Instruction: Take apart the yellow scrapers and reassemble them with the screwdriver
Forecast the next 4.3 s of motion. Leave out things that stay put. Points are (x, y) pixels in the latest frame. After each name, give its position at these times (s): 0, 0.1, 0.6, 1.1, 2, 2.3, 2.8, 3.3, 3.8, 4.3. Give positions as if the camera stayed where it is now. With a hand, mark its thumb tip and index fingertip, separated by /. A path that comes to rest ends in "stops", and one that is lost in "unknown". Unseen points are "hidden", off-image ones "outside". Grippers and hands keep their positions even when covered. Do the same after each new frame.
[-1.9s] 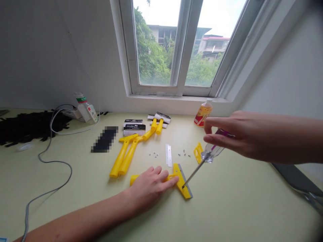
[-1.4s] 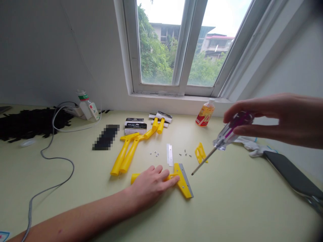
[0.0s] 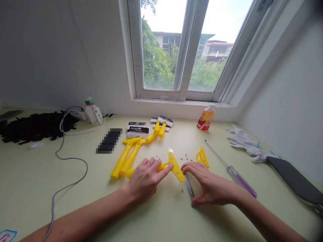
yellow scraper: (162, 167) (163, 168) (165, 174) (165, 173) (165, 173) (163, 169) (164, 173) (161, 167) (160, 165) (161, 168)
metal scraper blade: (189, 187) (190, 187) (206, 233) (211, 241) (211, 240) (199, 188) (171, 157) hidden hidden hidden
yellow plastic clamp plate: hidden hidden hidden hidden hidden hidden hidden hidden (177, 164) (191, 150)
left hand: (156, 174)/(172, 165) (156, 176)/(173, 167) (157, 181)/(175, 172) (158, 180)/(175, 172) (157, 181)/(175, 172) (158, 176)/(175, 169) (158, 179)/(175, 171) (155, 171)/(169, 164) (155, 169)/(169, 163) (155, 171)/(171, 165)
right hand: (196, 208)/(184, 178) (197, 210)/(185, 178) outside/(198, 227) outside/(204, 236) outside/(201, 236) (205, 210)/(192, 177) (180, 162)/(171, 147) (177, 162)/(166, 150) (172, 155)/(166, 151) (188, 144)/(185, 141)

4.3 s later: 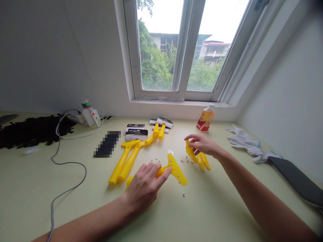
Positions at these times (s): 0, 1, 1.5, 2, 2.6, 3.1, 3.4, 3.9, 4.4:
yellow scraper: (161, 172) (161, 170) (161, 169) (161, 171) (159, 168) stops
yellow plastic clamp plate: (191, 152) (202, 164) stops
left hand: (155, 176)/(170, 168) (158, 174)/(169, 167) (158, 174)/(169, 167) (158, 176)/(170, 168) (156, 173)/(168, 165) (155, 171)/(166, 162) stops
right hand: (188, 145)/(184, 142) (166, 159)/(165, 156) (168, 159)/(167, 158) (179, 153)/(181, 155) (175, 169)/(170, 158) (172, 172)/(170, 160) (170, 170)/(170, 161) (175, 173)/(172, 163) (174, 166)/(173, 169)

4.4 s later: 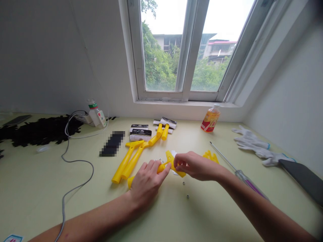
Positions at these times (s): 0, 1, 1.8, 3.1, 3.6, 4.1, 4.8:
yellow scraper: (161, 167) (142, 143) (133, 161) stops
yellow scraper: (166, 131) (166, 131) (166, 131) (166, 131) (168, 128) (179, 125) (172, 141)
black and white cardboard sleeve: (169, 123) (169, 123) (169, 123) (169, 123) (168, 121) (177, 107) (172, 126)
left hand: (158, 172)/(171, 163) (146, 153)/(150, 143) (136, 149)/(136, 148) (173, 193)/(173, 167) unknown
right hand: (178, 167)/(177, 170) (195, 155)/(195, 154) (187, 196)/(188, 180) (165, 137)/(166, 137) (166, 128)/(169, 127) (179, 137)/(182, 135) (200, 125)/(203, 115)

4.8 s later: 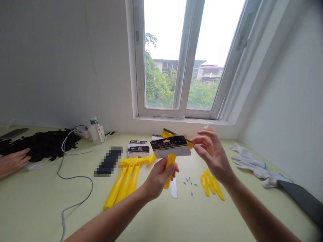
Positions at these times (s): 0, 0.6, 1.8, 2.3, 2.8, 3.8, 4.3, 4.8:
screwdriver with clear purple handle: (238, 196) (238, 196) (238, 196) (238, 196) (238, 196) hidden hidden (248, 158)
yellow scraper: (171, 160) (174, 151) (197, 149) (221, 162) (231, 158) (186, 160) (177, 210) (174, 219)
black and white cardboard sleeve: (171, 146) (171, 147) (186, 167) (158, 139) (183, 143) (139, 147) stops
left hand: (176, 163)/(178, 170) (173, 160)/(172, 158) (175, 174)/(174, 177) (152, 140)/(150, 128) (181, 136)/(179, 135) (189, 149)/(192, 150) (178, 221)/(183, 212) (173, 234)/(184, 223)
right hand: (196, 145)/(198, 136) (190, 151)/(194, 137) (216, 140)/(228, 122) (226, 145)/(225, 126) (240, 138)/(245, 117) (198, 137)/(203, 126) unknown

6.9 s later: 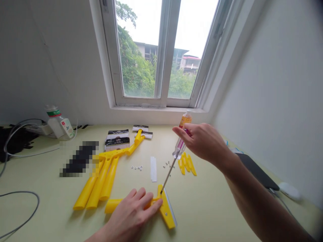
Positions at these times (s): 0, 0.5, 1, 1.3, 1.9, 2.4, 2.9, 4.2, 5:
screwdriver with clear purple handle: (177, 155) (174, 158) (176, 153) (173, 155) (171, 158) (173, 160) (177, 160) hidden (182, 169)
right hand: (175, 129)/(187, 138) (176, 147)/(173, 143) (174, 134)/(180, 138) (173, 140)/(176, 142) (175, 149)/(173, 144) (173, 140)/(177, 139) (174, 145)/(175, 139) unknown

